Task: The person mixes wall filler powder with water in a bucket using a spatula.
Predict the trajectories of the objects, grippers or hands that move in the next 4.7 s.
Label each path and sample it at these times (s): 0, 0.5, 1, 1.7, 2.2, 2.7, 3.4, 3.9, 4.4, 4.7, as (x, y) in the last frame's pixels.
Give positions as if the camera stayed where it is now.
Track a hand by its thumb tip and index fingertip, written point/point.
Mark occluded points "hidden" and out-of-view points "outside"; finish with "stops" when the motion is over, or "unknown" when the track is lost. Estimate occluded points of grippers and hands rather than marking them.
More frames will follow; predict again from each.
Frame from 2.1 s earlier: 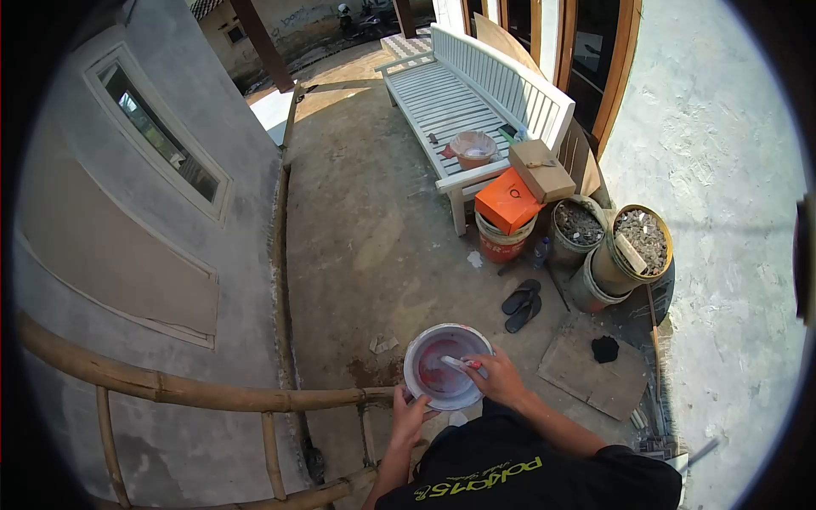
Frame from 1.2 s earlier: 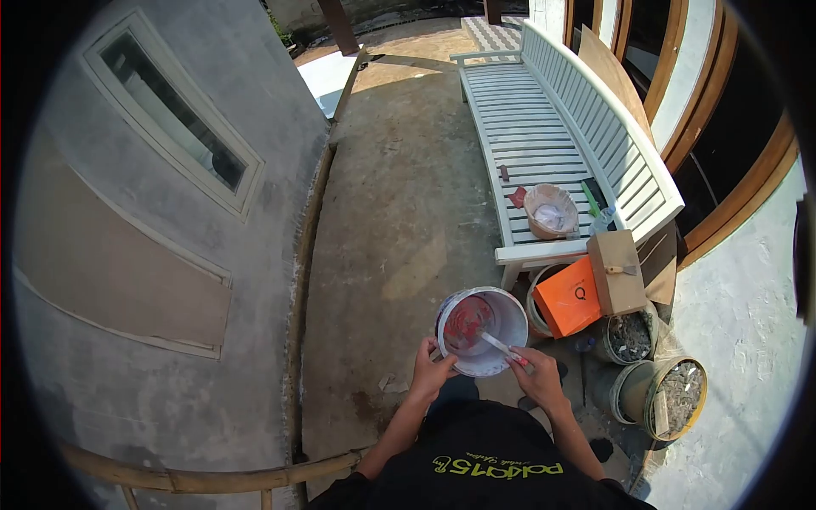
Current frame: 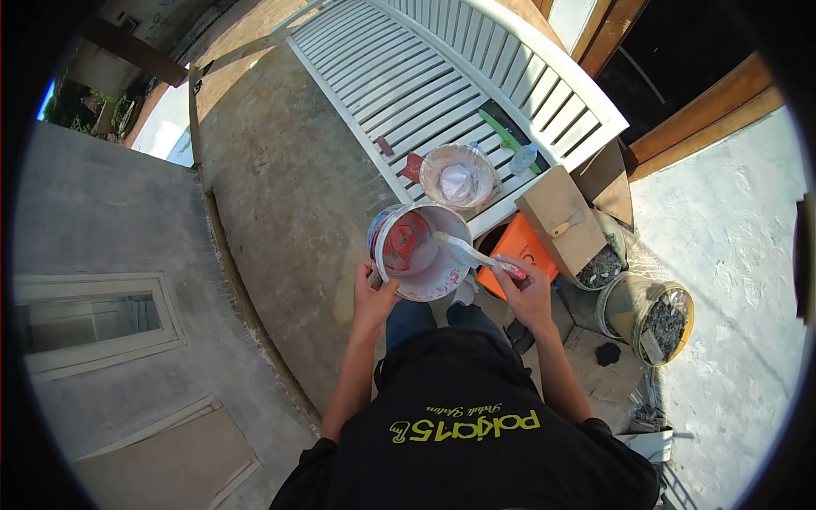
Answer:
white paint bucket with red bottom: (420, 251) (436, 230) (485, 231) (527, 245) (517, 235) (403, 180) (384, 137) (400, 130) (403, 140) (403, 140)
paintbrush with red-tipped handle: (477, 256) (478, 254) (497, 272) (525, 271) (514, 269) (417, 216) (421, 126) stops
left hand: (398, 281)/(384, 266) (413, 244)/(407, 230) (466, 225)/(464, 212) (513, 237)/(512, 226) (499, 233)/(497, 223) (375, 193)/(369, 185) (364, 151)/(355, 148) (380, 140)/(373, 140) (374, 141)/(364, 138) (399, 150)/(399, 136)
right hand: (495, 270)/(495, 258) (482, 252)/(485, 247) (503, 271)/(509, 272) (534, 276)/(535, 281) (522, 271)/(528, 275) (421, 207)/(426, 199) (468, 226)/(471, 229) (451, 188)/(456, 196) (452, 183)/(454, 185) (450, 179)/(452, 177)

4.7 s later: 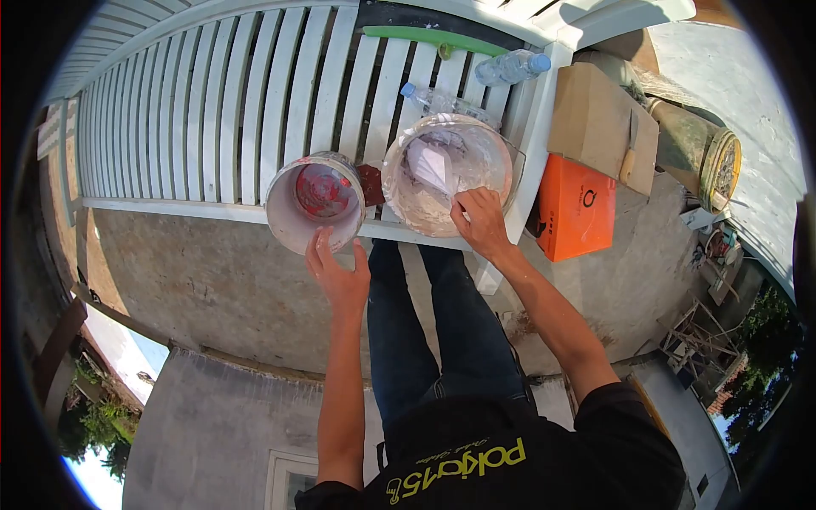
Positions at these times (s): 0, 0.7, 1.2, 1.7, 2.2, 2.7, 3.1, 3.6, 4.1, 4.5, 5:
plastic bag of white filler: (431, 166) (450, 198) (435, 188) (442, 215) (425, 234) (397, 236) (385, 234) (375, 230) (376, 230) (371, 233) (369, 231)
left hand: (353, 244)/(326, 226) (379, 241)/(378, 223) (433, 238)/(461, 216) (435, 266)/(450, 250) (417, 286)/(423, 269) (366, 283)/(361, 272) (346, 280)/(340, 270) (334, 270)/(328, 259) (331, 263)/(329, 249) stops
right hand: (456, 206)/(458, 203) (473, 232)/(476, 226) (471, 249)/(469, 242) (471, 260)/(479, 255) (435, 249)/(443, 228) (413, 256)/(418, 250) (409, 250)/(401, 251) (397, 251)/(394, 255) (375, 264)/(380, 260) (364, 267)/(371, 263) (364, 267)/(370, 264)

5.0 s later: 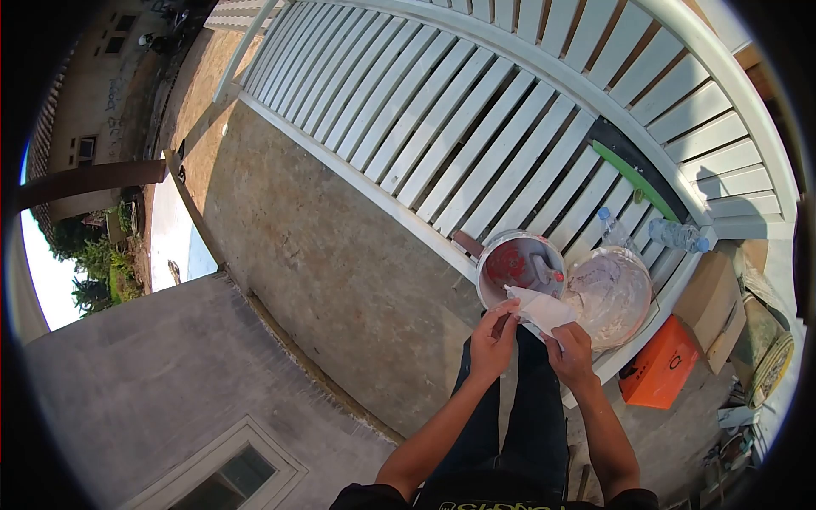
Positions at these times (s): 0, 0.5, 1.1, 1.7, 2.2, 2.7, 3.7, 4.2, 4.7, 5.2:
plastic bag of white filler: (542, 310) (541, 311) (548, 315) (553, 320) (557, 319) (547, 315) (541, 318) (541, 315) (536, 317) (529, 323)
left hand: (514, 317)/(517, 307) (515, 318)/(517, 307) (522, 320)/(524, 309) (527, 320)/(532, 309) (535, 322)/(537, 310) (523, 353)/(519, 345) (438, 394)/(439, 398) (438, 390)/(441, 393) (438, 388)/(440, 388) (443, 383)/(428, 379)
right hand: (542, 337)/(553, 337) (540, 340)/(551, 337) (546, 342)/(557, 340) (550, 349)/(566, 353) (553, 348)/(569, 351) (554, 341)/(568, 343) (550, 331)/(561, 332) (548, 326)/(558, 327) (544, 329)/(556, 330) (535, 336)/(548, 339)

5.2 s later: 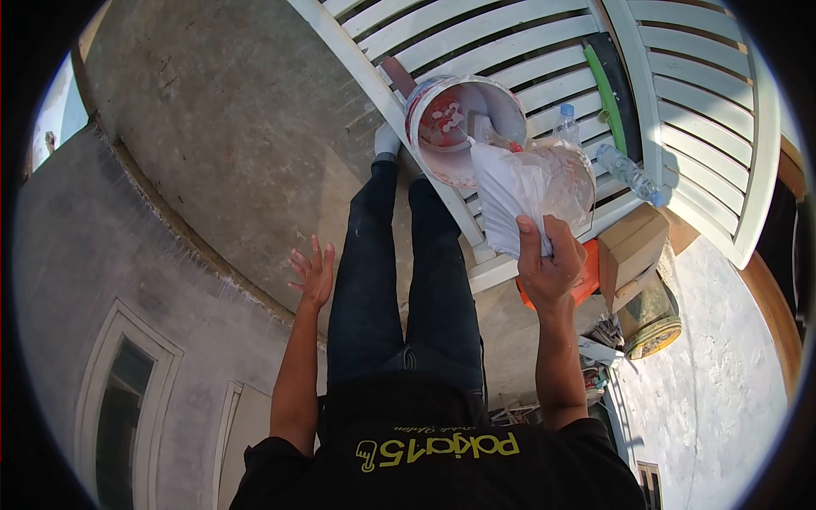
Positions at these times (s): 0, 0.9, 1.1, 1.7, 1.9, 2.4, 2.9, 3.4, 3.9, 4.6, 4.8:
left hand: (333, 246)/(312, 237) (317, 240)/(307, 242) (321, 240)/(306, 243) (321, 243)/(328, 258) (322, 240)/(328, 256) (324, 239)/(327, 254) (326, 238)/(327, 253) (324, 236)/(326, 251) (364, 193)/(360, 193) (471, 189)/(488, 162) (474, 184)/(482, 169)
right hand: (515, 217)/(532, 226) (520, 216)/(536, 226) (521, 212)/(537, 222) (513, 222)/(531, 231) (516, 215)/(534, 227) (506, 223)/(524, 232) (503, 221)/(519, 228) (498, 217)/(516, 223) (493, 221)/(513, 227) (484, 240)/(511, 242) (488, 243)/(513, 245)

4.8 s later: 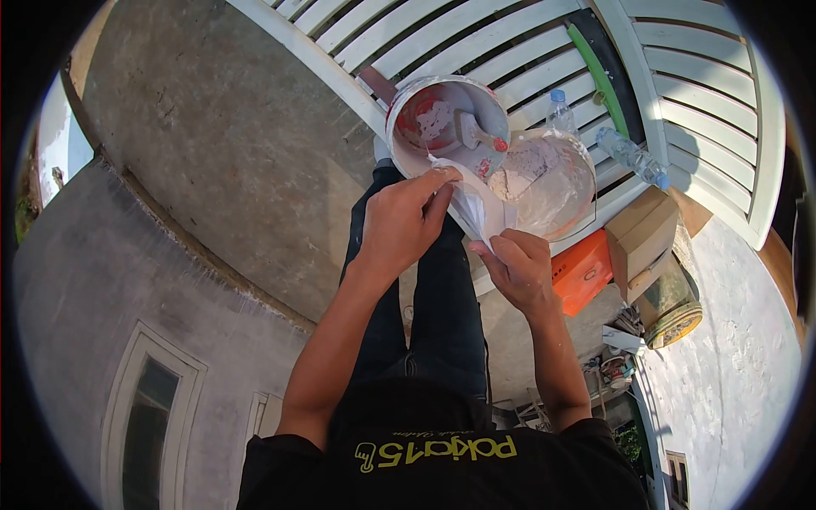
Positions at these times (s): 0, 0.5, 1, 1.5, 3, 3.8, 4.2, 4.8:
plastic bag of white filler: (473, 199) (487, 196) (483, 191) (488, 197) (526, 203) (535, 179) (546, 154) (543, 162)
left hand: (447, 191)/(453, 174) (463, 203)/(467, 189) (478, 222)/(488, 206) (494, 242)/(507, 222) (537, 223)/(525, 244) (543, 189)/(534, 202) (571, 166)/(564, 177) (551, 175)/(543, 183)
right hand: (468, 250)/(493, 251) (507, 241)/(517, 243) (517, 247)/(522, 243) (509, 251)/(524, 237) (542, 261)/(544, 250) (561, 209)/(561, 200) (584, 189)/(582, 181) (555, 197)/(557, 189)

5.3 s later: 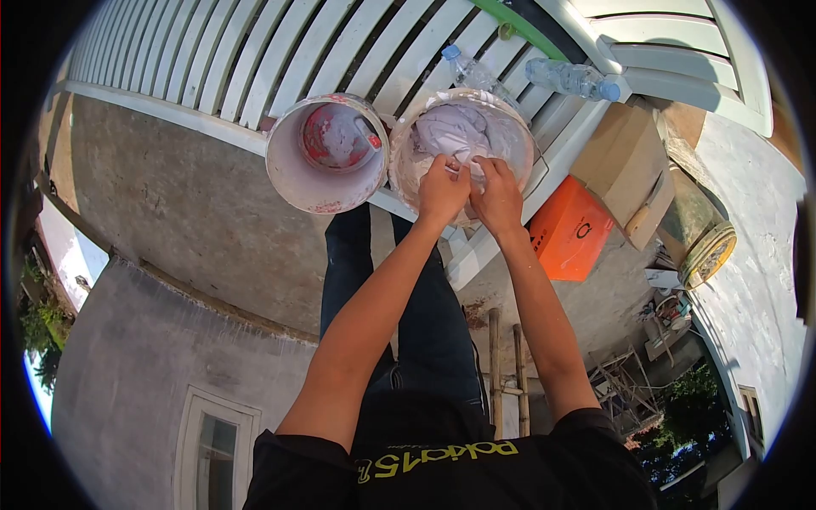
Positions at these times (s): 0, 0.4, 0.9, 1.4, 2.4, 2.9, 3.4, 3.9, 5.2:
clear plastic water bottle: (570, 79) (570, 79) (565, 96) (590, 189) (341, 258) (338, 250) (336, 244) (329, 236) (333, 237)
small translucent bottle cap: (611, 91) (611, 91) (611, 119) (645, 250) (330, 250) (312, 236) (311, 231) (324, 175) (364, 211)
left hand: (467, 167)/(455, 170) (447, 223)/(438, 224) (397, 258)/(393, 257) (452, 269)/(442, 221) (337, 274)/(320, 248) (329, 268)/(312, 246) (327, 263)/(310, 242) (324, 258)/(309, 236) (331, 260)/(314, 240)
right hand: (470, 178)/(477, 159) (603, 94)/(640, 111) (599, 103)/(604, 107) (635, 243)/(651, 227) (322, 275)/(323, 239) (295, 252)/(309, 227) (308, 248)/(296, 223) (317, 192)/(312, 168) (356, 230)/(360, 197)

